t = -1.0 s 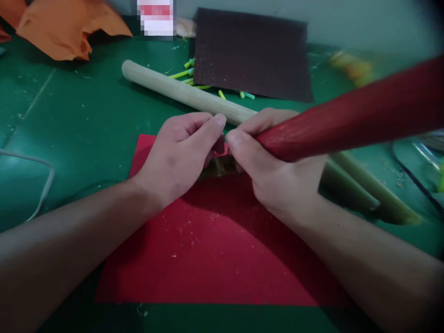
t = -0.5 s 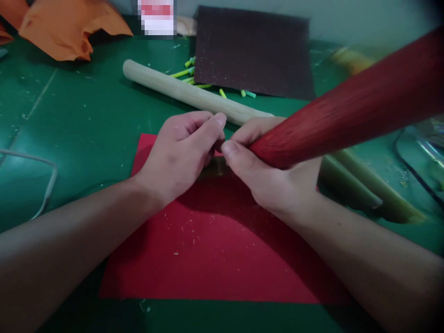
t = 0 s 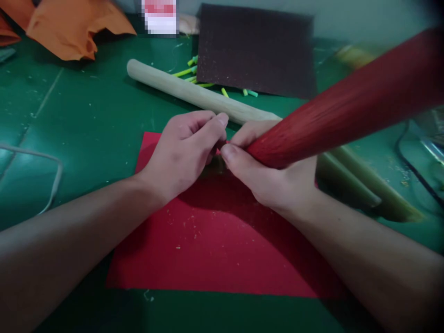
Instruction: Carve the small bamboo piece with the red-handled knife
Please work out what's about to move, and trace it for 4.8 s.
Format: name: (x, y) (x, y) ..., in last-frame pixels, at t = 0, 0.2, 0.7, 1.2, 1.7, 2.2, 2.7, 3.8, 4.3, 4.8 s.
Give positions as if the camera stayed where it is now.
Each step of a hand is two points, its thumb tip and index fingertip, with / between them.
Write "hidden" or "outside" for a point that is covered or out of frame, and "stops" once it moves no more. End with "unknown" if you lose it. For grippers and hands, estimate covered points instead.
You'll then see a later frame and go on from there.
red-handled knife: (336, 113) (340, 121) (334, 120) (328, 123) (328, 126) (324, 119) (320, 122) (321, 126) (325, 126) (320, 125)
right hand: (218, 145)/(233, 167) (229, 134)/(236, 157) (224, 135)/(231, 160) (225, 135)/(227, 156) (219, 136)/(231, 161) (211, 144)/(230, 166) (213, 145)/(229, 170) (217, 147)/(227, 173) (219, 140)/(231, 162) (216, 149)/(232, 171)

